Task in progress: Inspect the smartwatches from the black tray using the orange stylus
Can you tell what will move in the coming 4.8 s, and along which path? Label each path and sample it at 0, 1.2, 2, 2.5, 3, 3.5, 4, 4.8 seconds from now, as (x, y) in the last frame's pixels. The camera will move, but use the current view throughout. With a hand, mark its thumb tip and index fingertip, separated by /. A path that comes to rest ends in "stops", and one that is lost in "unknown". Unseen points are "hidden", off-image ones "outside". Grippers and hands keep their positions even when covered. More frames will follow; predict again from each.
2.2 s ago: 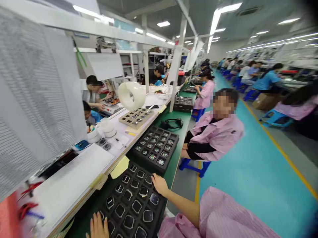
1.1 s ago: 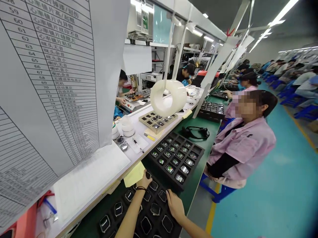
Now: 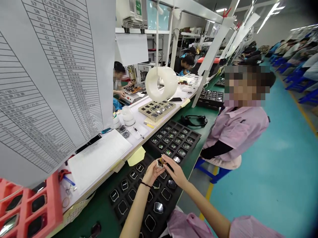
stack of silver-edged smartwatches: (160, 163) (162, 164) (155, 167) (154, 167) (146, 169) (147, 174) (142, 177) (141, 186)
left hand: (157, 160)/(160, 160) (161, 162)/(164, 163) (158, 165)/(156, 163) (156, 167)/(153, 164) (152, 173)/(149, 169) (152, 176)/(150, 171) (146, 178)/(144, 175) (143, 189)/(142, 174)
right hand: (165, 166)/(161, 157) (167, 168)/(161, 160) (167, 178)/(166, 171) stops

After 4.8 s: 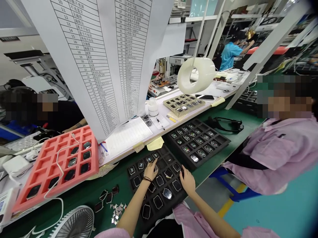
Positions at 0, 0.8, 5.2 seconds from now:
stack of silver-edged smartwatches: (155, 168) (164, 166) (162, 197)
left hand: (156, 171)/(157, 159) (170, 173)/(167, 160) (159, 199)/(160, 194)
right hand: (181, 171)/(181, 165) (164, 162)/(161, 164) unknown

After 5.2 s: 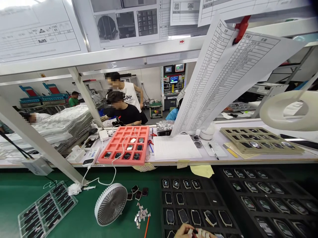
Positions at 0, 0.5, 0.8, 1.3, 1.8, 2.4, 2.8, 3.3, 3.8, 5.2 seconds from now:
stack of silver-edged smartwatches: (198, 233) (197, 234) (198, 234) (208, 231) (208, 196) (207, 191) (203, 192) (211, 185) hidden hidden
left hand: (195, 233)/(195, 230) (193, 234)/(193, 230) (195, 232)/(192, 230) (192, 203)/(192, 198) (193, 192)/(192, 187) (207, 197)/(209, 187) (204, 197)/(205, 188) (214, 186)/(214, 179) (186, 196)/(189, 191) (175, 198)/(174, 191)

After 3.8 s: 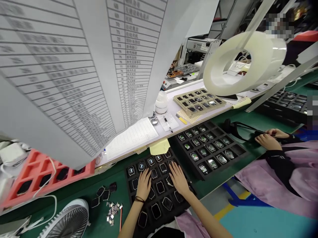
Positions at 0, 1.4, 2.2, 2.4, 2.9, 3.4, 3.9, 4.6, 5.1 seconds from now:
stack of silver-edged smartwatches: hidden (136, 182) (139, 204) (140, 203) (150, 194) (150, 196) (160, 203) (163, 205) (159, 213)
left hand: (150, 178)/(153, 171) (140, 186)/(139, 178) (138, 210)/(142, 201) (138, 208)/(142, 197) (152, 200)/(150, 191) (154, 200)/(153, 190) (168, 213)/(163, 194) (169, 212)/(167, 197) (166, 225)/(162, 203)
right hand: (170, 174)/(169, 164) (172, 184)/(170, 174) (173, 185)/(170, 174) (172, 187)/(169, 177) (172, 188)/(169, 180) (168, 187)/(166, 179) (157, 197)/(158, 198) (161, 209)/(161, 203) (156, 214)/(156, 208)

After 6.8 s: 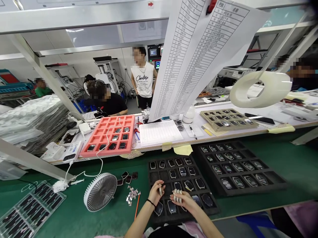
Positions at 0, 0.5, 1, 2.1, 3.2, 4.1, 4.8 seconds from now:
stack of silver-edged smartwatches: (177, 196) (178, 196) (178, 198) (173, 193) (158, 188) hidden hidden
left hand: (162, 185)/(161, 182) (160, 179)/(163, 178) (167, 192)/(171, 190) (156, 178)/(161, 177) (159, 197)/(159, 186) (165, 179)/(168, 174) (183, 189)/(182, 183)
right hand: (174, 193)/(173, 192) (174, 192)/(173, 192) (174, 194)/(173, 194) (169, 190)/(168, 189) (163, 177)/(162, 182) (181, 185)/(179, 178) (189, 185)/(187, 178)

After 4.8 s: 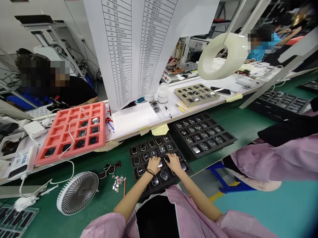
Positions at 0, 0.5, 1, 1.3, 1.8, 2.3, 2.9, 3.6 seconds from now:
left hand: (163, 166)/(162, 161) (160, 164)/(163, 162) (168, 163)/(168, 161) (167, 160)/(168, 160) (166, 164)/(169, 163) (163, 157)/(166, 155) (162, 157)/(164, 157) (162, 157)/(163, 158)

